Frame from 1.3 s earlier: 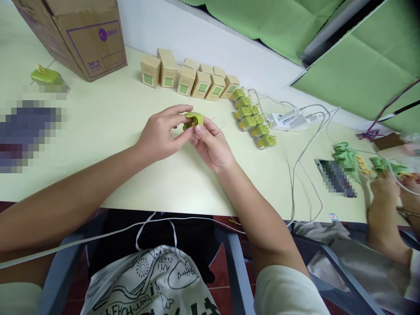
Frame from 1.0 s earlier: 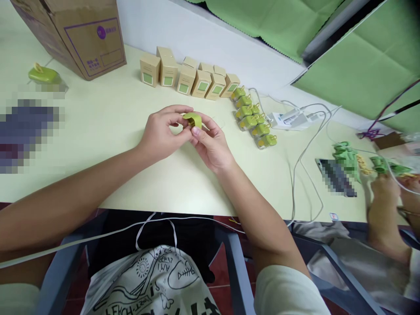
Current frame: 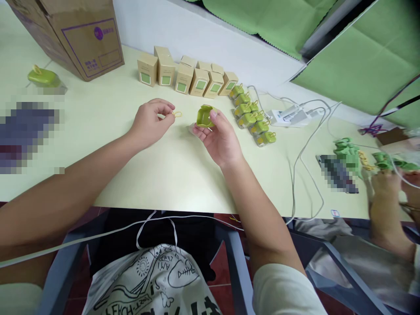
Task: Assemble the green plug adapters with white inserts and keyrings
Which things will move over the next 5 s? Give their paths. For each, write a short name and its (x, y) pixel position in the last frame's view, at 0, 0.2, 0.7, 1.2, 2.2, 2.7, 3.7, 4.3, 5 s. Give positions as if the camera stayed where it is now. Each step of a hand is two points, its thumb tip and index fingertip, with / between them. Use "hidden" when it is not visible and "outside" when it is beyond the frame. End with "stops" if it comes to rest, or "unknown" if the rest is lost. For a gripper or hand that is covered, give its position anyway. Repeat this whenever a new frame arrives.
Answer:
green plastic shell: (206, 116) (201, 120) (189, 132) (181, 129) (179, 131) stops
green plastic shell: (43, 78) (43, 78) (43, 78) (43, 78) hidden hidden (187, 123) (183, 126) (167, 110)
yellow keyring clip: (177, 114) (171, 118) (169, 121) (168, 120) (167, 120) (167, 120) hidden hidden hidden
clear plastic cover: (54, 89) (54, 89) (54, 89) (54, 89) hidden hidden (189, 135) (186, 138) (197, 123)
left hand: (171, 117)/(171, 120) (165, 121)/(166, 123) (163, 123)/(163, 125) (166, 120)/(163, 122) (91, 75)/(77, 63) (101, 81)/(70, 79) (184, 119)/(178, 120) (183, 120)/(179, 123) (177, 102)/(170, 107)
right hand: (210, 105)/(199, 109) (200, 109)/(197, 115) (184, 131)/(181, 124) (187, 131)/(178, 127) (180, 135)/(175, 137) (192, 128)/(186, 127) (182, 129)/(185, 119) (178, 138)/(182, 122) (187, 130)/(200, 114)

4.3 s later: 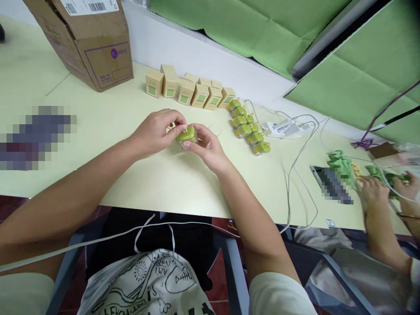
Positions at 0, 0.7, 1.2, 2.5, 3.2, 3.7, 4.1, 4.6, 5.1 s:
green plastic shell: (187, 134) (177, 121) (183, 130) (189, 136) (193, 135) (192, 131) (192, 130) (188, 132) (186, 134)
clear plastic cover: (188, 144) (198, 132) (206, 127) stops
left hand: (186, 129)/(182, 131) (181, 113)/(174, 117) (186, 124)/(182, 128) (191, 130)/(188, 133) (189, 131)/(189, 133) (186, 122)/(183, 125) (195, 134)/(198, 123) (192, 140)/(195, 131) (183, 141)/(192, 140)
right hand: (180, 145)/(184, 131) (189, 138)/(201, 124) (199, 132)/(207, 117) (180, 149)/(182, 127) (181, 146)/(184, 123) (181, 144)/(186, 121) (183, 142)/(185, 124) (184, 142)/(183, 129) (184, 146)/(179, 130)

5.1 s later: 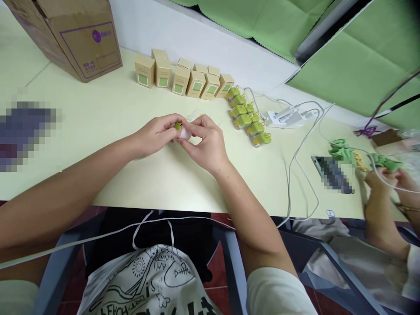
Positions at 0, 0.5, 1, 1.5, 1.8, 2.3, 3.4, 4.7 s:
pinkish-white insert: (184, 132) (183, 131) (182, 130) (184, 131) (184, 133) (183, 135) (202, 124) (206, 133)
left hand: (177, 134)/(187, 133) (175, 130)/(186, 130) (175, 127)/(184, 129) (178, 134)/(187, 128) (176, 137)/(187, 134) (177, 136)/(186, 135) (180, 129)/(178, 121) (179, 129)/(176, 120)
right hand: (178, 140)/(173, 123) (182, 135)/(174, 121) (181, 135)/(174, 119) (185, 136)/(175, 124) (183, 137)/(172, 130) (183, 139)/(173, 127) (204, 110)/(201, 114) (202, 131)/(201, 128)

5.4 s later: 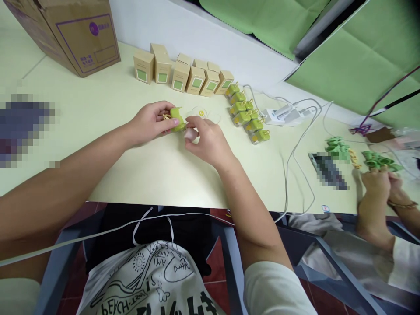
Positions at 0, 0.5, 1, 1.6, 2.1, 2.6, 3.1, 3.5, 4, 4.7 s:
green plastic shell: (176, 116) (177, 116) (177, 115) (175, 114) (170, 112) (177, 128) (177, 128) (192, 118) (194, 118) (191, 121)
yellow keyring clip: (166, 116) (167, 116) (167, 116) (165, 114) (167, 122) (168, 129) (176, 121) (182, 113) (185, 114) hidden
left hand: (182, 127)/(177, 118) (182, 127)/(178, 116) (184, 128)/(177, 117) (179, 124)/(177, 115) (170, 111)/(178, 110) (175, 129)/(181, 125) (184, 128)/(188, 122) (181, 114)/(183, 107) (186, 116)/(182, 114) (187, 123)/(188, 118)
right hand: (192, 140)/(182, 123) (190, 137)/(179, 116) (188, 137)/(181, 124) (188, 138)/(182, 132) (184, 124)/(181, 124) (177, 130)/(172, 132) (174, 131)/(172, 135) (185, 114)/(185, 119) (184, 118)/(188, 119) (182, 120)/(186, 123)

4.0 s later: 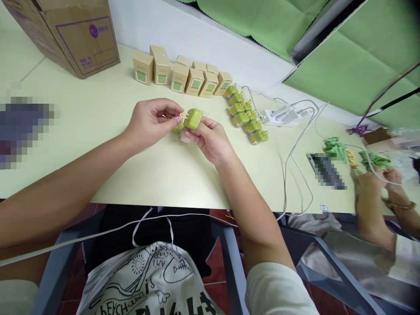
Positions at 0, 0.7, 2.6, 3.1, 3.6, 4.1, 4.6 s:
green plastic shell: (193, 119) (190, 122) (163, 130) stops
yellow keyring clip: (184, 115) hidden (176, 140) stops
left hand: (185, 117)/(181, 115) (186, 124)/(187, 119) (161, 111)/(162, 104) (163, 106)/(161, 104) (159, 108)/(161, 110) (162, 110)/(162, 116) (163, 113)/(163, 119)

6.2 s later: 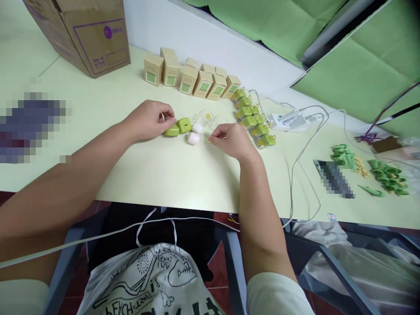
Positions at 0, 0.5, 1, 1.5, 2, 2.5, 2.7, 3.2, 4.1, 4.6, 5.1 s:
green plastic shell: (171, 130) (171, 131) (171, 128) (180, 117) (188, 124) (186, 129) (187, 130) (190, 130) (193, 127) (196, 128) (195, 131)
yellow keyring clip: (207, 136) (208, 136) (206, 137) (208, 123) (199, 123) (190, 128) (190, 129) hidden hidden (195, 128) hidden
left hand: (174, 123)/(173, 124) (175, 126)/(174, 125) (175, 137)/(174, 128) (182, 126)/(182, 113) (187, 130)/(193, 118) (187, 135)/(196, 122) (188, 136)/(196, 123) (194, 141)/(198, 124) (195, 133)/(195, 118) (198, 134)/(198, 120) (193, 136)/(200, 122)
right hand: (212, 139)/(213, 142) (212, 140)/(214, 143) (212, 141)/(212, 144) (206, 123)/(209, 120) (194, 129)/(196, 121) (185, 131)/(184, 129) (185, 132)/(183, 131) (186, 133)/(182, 133) (191, 122)/(197, 119) (191, 124)/(186, 123) (189, 129)/(187, 121)

